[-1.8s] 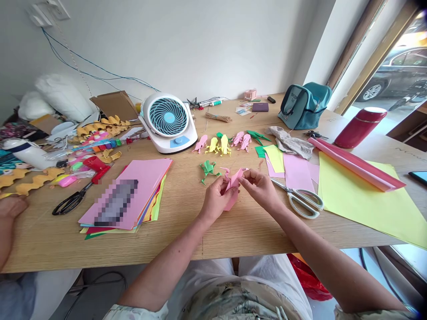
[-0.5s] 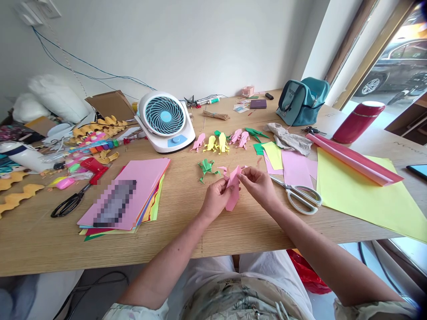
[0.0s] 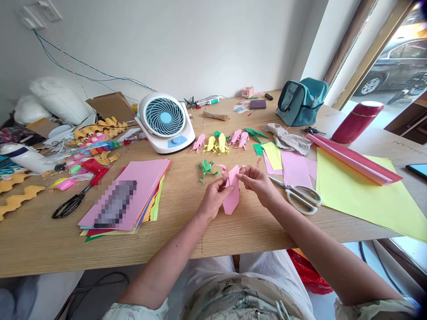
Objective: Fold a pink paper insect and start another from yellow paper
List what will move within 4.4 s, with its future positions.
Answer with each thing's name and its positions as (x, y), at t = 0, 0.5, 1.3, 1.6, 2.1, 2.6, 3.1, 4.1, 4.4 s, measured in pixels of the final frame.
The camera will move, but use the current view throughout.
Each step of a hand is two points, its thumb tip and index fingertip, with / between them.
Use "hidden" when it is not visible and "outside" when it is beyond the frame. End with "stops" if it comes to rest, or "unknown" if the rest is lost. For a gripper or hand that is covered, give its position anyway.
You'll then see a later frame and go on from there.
left hand: (237, 186)/(236, 182) (235, 183)/(233, 182) (235, 187)/(235, 182) (236, 184)/(236, 184) (237, 186)/(234, 192) (238, 190)/(232, 194) (238, 191)/(230, 195) (238, 189)/(233, 193) (238, 189)/(230, 195)
right hand: (237, 174)/(241, 176) (240, 171)/(244, 174) (238, 183)/(231, 186) (240, 182)/(233, 186) (240, 188)/(236, 189) (236, 186)/(237, 187) (236, 187)/(235, 179) stops

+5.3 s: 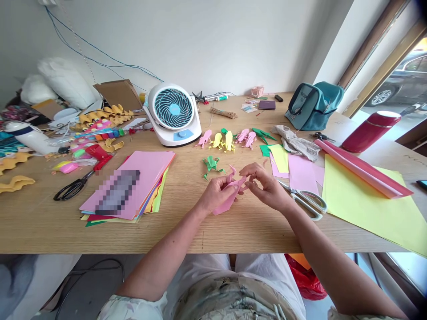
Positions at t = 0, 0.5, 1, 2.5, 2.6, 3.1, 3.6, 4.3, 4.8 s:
pink paper insect: (231, 193) (231, 194) (229, 187) (237, 186) (236, 185) (235, 183) (234, 183) (236, 182) (240, 180)
left hand: (243, 185)/(241, 188) (240, 185)/(242, 190) (235, 175)/(232, 184) (235, 177)/(226, 173) (233, 176)/(225, 171) (234, 177)/(224, 169) (233, 175)/(222, 169) (235, 177)/(230, 180) (210, 163)/(209, 164)
right hand: (245, 182)/(240, 177) (243, 184)/(241, 186) (241, 177)/(244, 171) (233, 181)/(237, 184) (233, 181)/(237, 183) (236, 180)/(238, 184) (234, 180)/(237, 185) (236, 180)/(237, 184) (239, 177)/(243, 183)

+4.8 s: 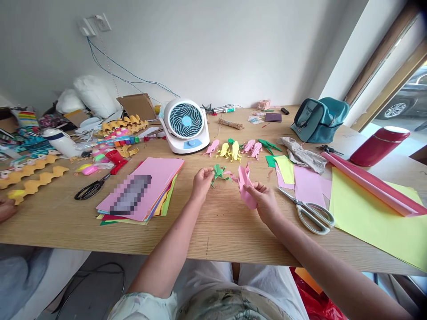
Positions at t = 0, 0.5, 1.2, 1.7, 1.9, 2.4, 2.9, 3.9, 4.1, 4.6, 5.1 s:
green paper insect: (218, 172) (225, 163) (227, 159) (233, 161) (234, 162) (237, 164) (237, 165) (236, 170) (240, 172) (238, 171) (240, 167)
left hand: (218, 171)/(217, 172) (229, 165)/(221, 168) (234, 163)/(236, 161) (231, 160)/(242, 163) (233, 162)/(244, 166) (238, 168)/(246, 170) (237, 171)/(240, 174) (236, 167)/(241, 168) (239, 169)/(242, 173) (238, 168)/(241, 170) (243, 177)/(242, 173)

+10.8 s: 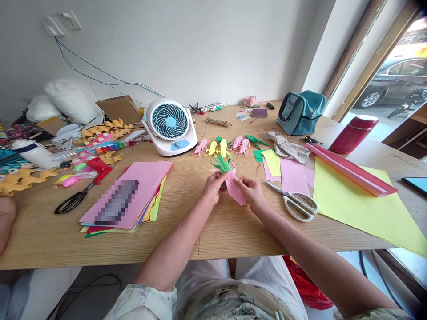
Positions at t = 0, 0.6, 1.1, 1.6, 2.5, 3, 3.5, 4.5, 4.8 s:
pink paper insect: (235, 188) (235, 188) (236, 188) (234, 188) (233, 190) (233, 189) (235, 184) (242, 179) (241, 166)
green paper insect: (223, 164) (222, 166) (222, 165) (221, 163) (218, 169) (219, 169) (211, 170) (218, 171) (216, 168)
left hand: (232, 171)/(227, 176) (234, 173)/(231, 174) (236, 175)/(230, 176) (235, 175)/(231, 174) (223, 165)/(225, 164) (226, 168)/(229, 166) (212, 161)/(216, 166) (220, 167)/(221, 169) (218, 165)/(218, 167)
right hand: (234, 178)/(237, 189) (233, 177)/(238, 188) (234, 177)/(236, 185) (234, 179)/(233, 185) (227, 184)/(232, 191) (228, 182)/(235, 191) (250, 167)/(237, 176) (250, 164)/(248, 172) (260, 159)/(250, 167)

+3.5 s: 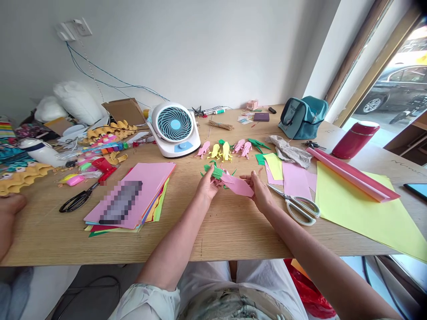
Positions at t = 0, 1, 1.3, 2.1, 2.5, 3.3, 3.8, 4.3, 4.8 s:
pink paper insect: (238, 186) (245, 181) (244, 168) (256, 172) (256, 170) (236, 174) (242, 185) stops
green paper insect: (215, 172) (222, 173) (221, 170) (227, 174) (217, 176) stops
left hand: (216, 164)/(219, 168) (224, 169)/(224, 171) (221, 167)/(222, 169) (224, 170)/(223, 169) (215, 167)/(209, 160) (231, 171)/(226, 172) (240, 182)/(242, 170) (246, 179)/(234, 172) (246, 179)/(239, 177)
right hand: (253, 170)/(240, 179) (253, 167)/(251, 174) (263, 162)/(253, 170) (256, 169)/(258, 171) (258, 168)/(259, 169) (260, 169)/(262, 166) (243, 179)/(241, 172) (250, 175)/(254, 174) (247, 173)/(253, 172)

